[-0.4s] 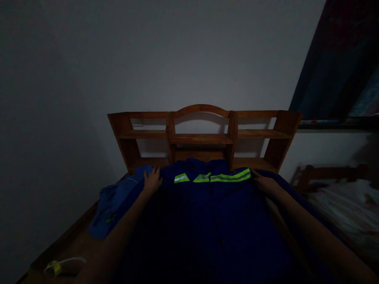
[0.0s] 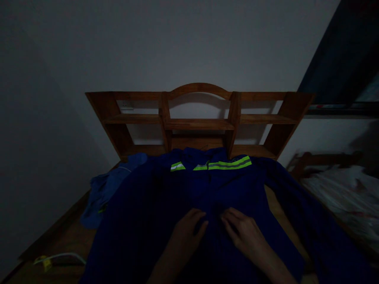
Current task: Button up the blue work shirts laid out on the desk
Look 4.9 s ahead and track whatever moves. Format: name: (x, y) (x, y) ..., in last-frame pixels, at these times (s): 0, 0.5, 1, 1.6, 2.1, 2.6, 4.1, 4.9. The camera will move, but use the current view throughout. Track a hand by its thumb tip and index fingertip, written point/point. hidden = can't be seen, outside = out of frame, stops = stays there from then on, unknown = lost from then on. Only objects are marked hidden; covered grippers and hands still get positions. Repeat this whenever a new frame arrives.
left hand: (204, 217)/(207, 210) (210, 217)/(208, 219) (211, 214)/(212, 215) (211, 216)/(210, 213) (210, 215)/(210, 213) (211, 215)/(211, 213) (210, 214)/(206, 211) (210, 213)/(206, 209)
right hand: (227, 218)/(221, 219) (225, 226)/(216, 218) (220, 215)/(216, 209) (217, 214)/(214, 208) (217, 214)/(213, 210) (217, 213)/(216, 214) (216, 216)/(215, 215) (217, 214)/(215, 209)

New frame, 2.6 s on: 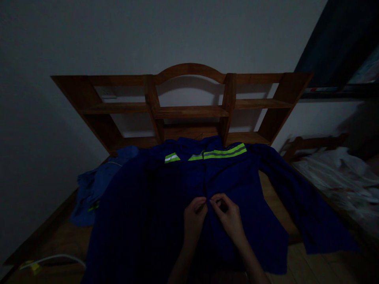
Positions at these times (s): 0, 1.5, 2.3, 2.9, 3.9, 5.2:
right hand: (214, 201)/(213, 201) (212, 204)/(211, 203) (213, 202)/(211, 197) (214, 202)/(210, 194) (215, 201)/(211, 199) (214, 202)/(211, 197)

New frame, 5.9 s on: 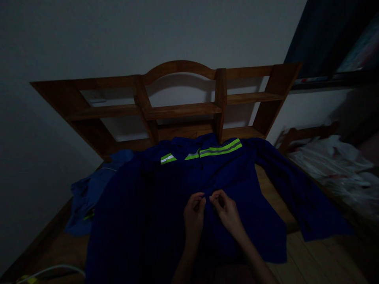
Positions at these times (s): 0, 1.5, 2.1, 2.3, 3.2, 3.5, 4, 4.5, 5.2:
left hand: (204, 199)/(204, 195) (204, 199)/(207, 201) (205, 199)/(206, 196) (205, 200)/(204, 193) (194, 226)/(197, 212) (196, 201)/(197, 187) (190, 192)/(193, 181) (205, 204)/(205, 201) (213, 200)/(214, 200)
right hand: (213, 198)/(213, 200) (212, 204)/(206, 196) (212, 200)/(208, 195) (213, 199)/(209, 194) (223, 227)/(217, 211) (216, 192)/(212, 181) (218, 183)/(213, 175) (222, 209)/(213, 203) (225, 204)/(218, 199)

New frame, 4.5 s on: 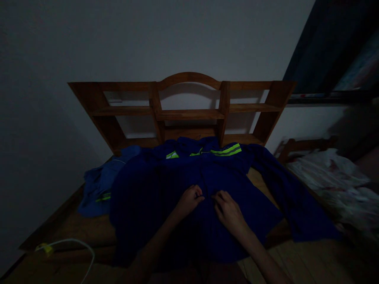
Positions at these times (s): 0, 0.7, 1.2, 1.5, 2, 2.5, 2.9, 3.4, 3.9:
left hand: (204, 198)/(203, 195) (211, 194)/(212, 194) (210, 196)/(212, 195) (210, 193)/(211, 195) (209, 193)/(209, 197) (208, 195)/(206, 193) (209, 194)/(207, 193) (212, 197)/(209, 193) (213, 197)/(209, 193)
right hand: (218, 203)/(211, 197) (221, 197)/(216, 193) (216, 194)/(215, 193) (216, 194)/(214, 194) (216, 195)/(213, 195) (215, 196)/(212, 196) (216, 193)/(214, 194) stops

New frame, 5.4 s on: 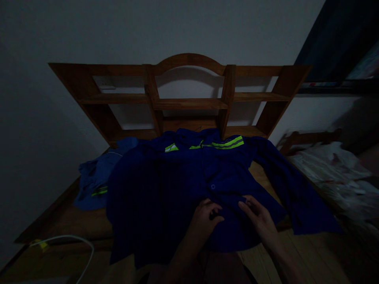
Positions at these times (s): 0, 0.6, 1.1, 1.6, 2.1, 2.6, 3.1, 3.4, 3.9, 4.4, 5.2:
left hand: (223, 217)/(223, 211) (221, 214)/(231, 205) (222, 215)/(221, 215) (225, 219)/(224, 218) (223, 217)/(224, 216) (222, 222)/(226, 217) (226, 216)/(224, 218) (223, 215)/(221, 217) (223, 218)/(219, 214) (223, 218)/(217, 213) (225, 223)/(221, 215)
right hand: (240, 204)/(240, 201) (228, 220)/(227, 219) (233, 214)/(232, 209) (234, 218)/(232, 215) (235, 225)/(228, 216) (231, 218)/(232, 220) (230, 220)/(229, 222) (229, 221)/(228, 221) (229, 220)/(228, 221) (229, 222)/(227, 222) (230, 217)/(232, 222)

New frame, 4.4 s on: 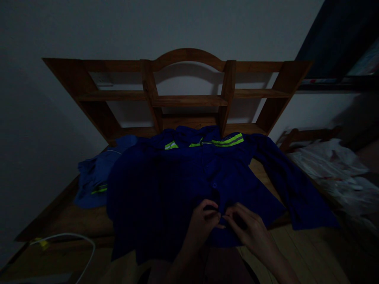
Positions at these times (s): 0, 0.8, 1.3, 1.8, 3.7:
dark blue work shirt with reflective stripes: (210, 181) (210, 181) (209, 181) (205, 183) (210, 194)
left hand: (223, 214)/(218, 209) (226, 220)/(222, 212) (221, 217)/(223, 212) (165, 236)/(172, 216) (173, 215)/(176, 206)
right hand: (230, 218)/(227, 218) (230, 214)/(232, 218) (232, 211)/(235, 216) (278, 221)/(270, 204) unknown

